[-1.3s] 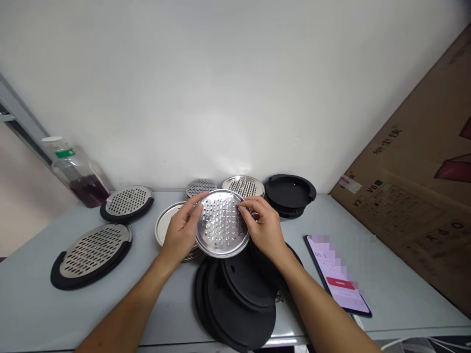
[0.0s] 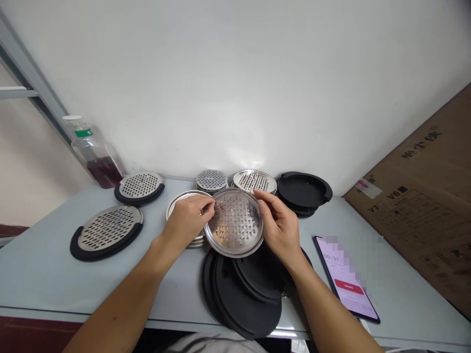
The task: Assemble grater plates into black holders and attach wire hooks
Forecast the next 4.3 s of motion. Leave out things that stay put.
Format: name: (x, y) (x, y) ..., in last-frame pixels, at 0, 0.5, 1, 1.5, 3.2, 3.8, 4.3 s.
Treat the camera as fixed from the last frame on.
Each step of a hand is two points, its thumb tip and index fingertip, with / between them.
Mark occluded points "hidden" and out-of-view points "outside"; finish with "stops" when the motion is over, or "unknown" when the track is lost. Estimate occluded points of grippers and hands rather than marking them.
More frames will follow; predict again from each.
round steel tray: (234, 223) (235, 223) (234, 225) (236, 220) (188, 206) (193, 214) (194, 213)
perforated steel grater disc: (234, 222) (235, 222) (234, 224) (236, 219) (229, 182) (209, 177) (209, 177)
left hand: (212, 204)/(218, 205) (213, 205)/(220, 204) (210, 206)/(216, 207) (214, 197)/(217, 196) (174, 185)/(176, 188) (181, 191)/(179, 188) (272, 269)/(298, 278)
right hand: (261, 204)/(255, 193) (261, 206)/(255, 194) (259, 211)/(253, 197) (268, 202)/(258, 195) (240, 162)/(236, 166) (231, 160)/(232, 160) (315, 233)/(308, 230)

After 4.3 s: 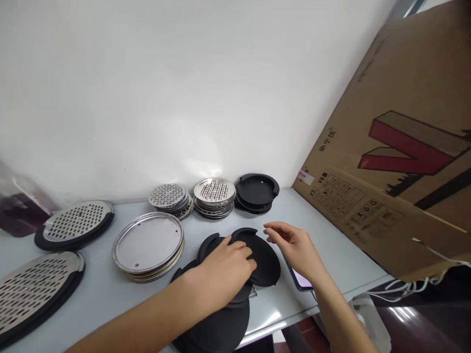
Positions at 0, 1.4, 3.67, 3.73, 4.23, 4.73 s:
black round holder: (257, 258) (175, 258) (315, 216) (325, 225) (299, 206) (289, 214)
wire hook: hidden (213, 228) (220, 215) (216, 212) (222, 221) (216, 227)
left hand: (235, 276)/(258, 277) (167, 236)/(165, 216) (304, 221)/(309, 223) (316, 232)/(321, 233) (297, 222)/(294, 215) (254, 210)/(257, 198)
right hand: (267, 229)/(263, 228) (222, 237)/(211, 221) (221, 212)/(222, 220) (220, 212)/(221, 219) (223, 205)/(223, 213) unknown

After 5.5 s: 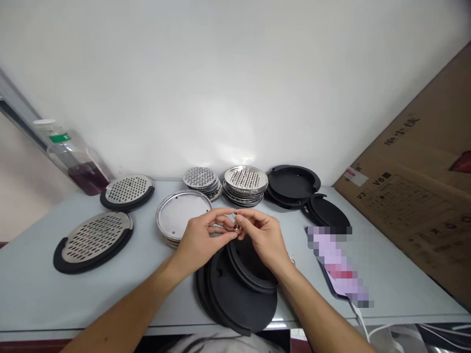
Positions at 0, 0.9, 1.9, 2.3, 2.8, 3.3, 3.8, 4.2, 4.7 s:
black round holder: (251, 265) (251, 265) (251, 265) (251, 265) (251, 265) (251, 265) (244, 218) (217, 214) (219, 265)
wire hook: (235, 221) (228, 222) (232, 226) (236, 220) (267, 193) (290, 253) hidden hidden hidden
left hand: (236, 230)/(235, 214) (225, 219)/(225, 219) (228, 229)/(231, 232) (229, 224)/(233, 226) (244, 229)/(248, 228) unknown
right hand: (236, 218)/(234, 214) (234, 232)/(223, 222) (235, 231)/(228, 226) (241, 230)/(229, 220) (277, 204)/(266, 200) (297, 253)/(289, 254) (296, 220)/(279, 206) (260, 218)/(253, 203) (255, 231)/(245, 216)

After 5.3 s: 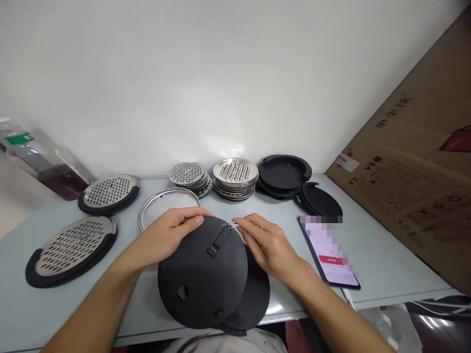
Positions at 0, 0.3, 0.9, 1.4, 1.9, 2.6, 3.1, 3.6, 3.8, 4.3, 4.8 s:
black round holder: (203, 273) (204, 276) (205, 275) (223, 262) (225, 265) (226, 247) stops
wire hook: (235, 227) (232, 226) (231, 226) (233, 214) (245, 199) (224, 213) (221, 217) (218, 221) (217, 222) (223, 213) (237, 202)
left hand: (208, 216)/(218, 214) (210, 220)/(218, 217) (210, 218)/(217, 218) (216, 216)/(219, 215) (220, 223)/(225, 214) (231, 222)/(229, 209) (223, 221)/(221, 224) (211, 213)/(211, 220) (211, 214)/(211, 220) (216, 221)/(214, 214) (220, 228)/(231, 226)
right hand: (244, 234)/(230, 220) (243, 236)/(230, 225) (241, 229)/(228, 226) (237, 216)/(228, 213) (248, 203)/(246, 203) (229, 214)/(224, 213) (222, 220)/(216, 223) (223, 227)/(215, 217) (222, 226)/(216, 223) (230, 223)/(218, 210) (245, 203)/(236, 202)

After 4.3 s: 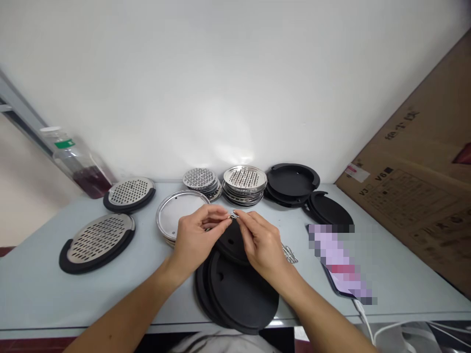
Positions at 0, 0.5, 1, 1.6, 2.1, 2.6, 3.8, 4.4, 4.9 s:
black round holder: (237, 242) (237, 242) (237, 242) (263, 216) (353, 208) (335, 195) stops
black round holder: (243, 290) (243, 290) (243, 290) (243, 290) (242, 284) (226, 268) (221, 284) (219, 294) (218, 291)
wire hook: (235, 215) (247, 205) (289, 248) hidden hidden hidden hidden hidden hidden
wire hook: hidden hidden hidden hidden hidden hidden (241, 231) (235, 239) (232, 235)
left hand: (228, 222)/(227, 214) (232, 228)/(242, 226) (268, 250)/(279, 242) (256, 231)/(278, 221) (209, 311)/(227, 291) (212, 279)/(213, 267) (235, 243)/(235, 239) (233, 249)/(238, 248) (230, 243)/(228, 244)
right hand: (241, 224)/(230, 212) (255, 206)/(246, 205) (290, 248)/(282, 245) (286, 228)/(272, 217) (364, 225)/(368, 224) (351, 201)/(358, 204) (253, 235)/(238, 225) (249, 249)/(233, 234) (245, 236)/(245, 242)

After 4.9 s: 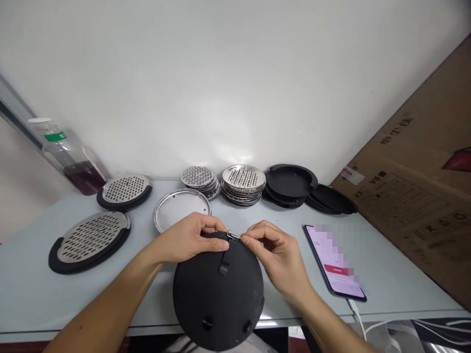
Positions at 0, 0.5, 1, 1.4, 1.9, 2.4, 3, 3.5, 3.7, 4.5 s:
black round holder: (219, 291) (232, 283) (233, 290) stops
wire hook: (233, 235) (253, 210) (240, 223) (244, 227) (243, 233) (244, 225) (237, 228) (245, 226) (247, 226) (283, 248)
left hand: (231, 243)/(228, 244) (241, 241)/(236, 240) (241, 227)/(242, 220) (245, 230)/(246, 223) (244, 226)/(248, 229) (242, 227)/(246, 223) (238, 229)/(242, 225) (239, 231)/(239, 228) (244, 235)/(246, 231) (263, 265)/(274, 240)
right hand: (247, 236)/(246, 242) (258, 215)/(257, 222) (244, 224)/(241, 230) (251, 232)/(243, 226) (250, 233)/(244, 225) (250, 230)/(244, 223) (245, 234)/(235, 224) (252, 236)/(242, 223) (254, 237)/(245, 222) (286, 246)/(282, 244)

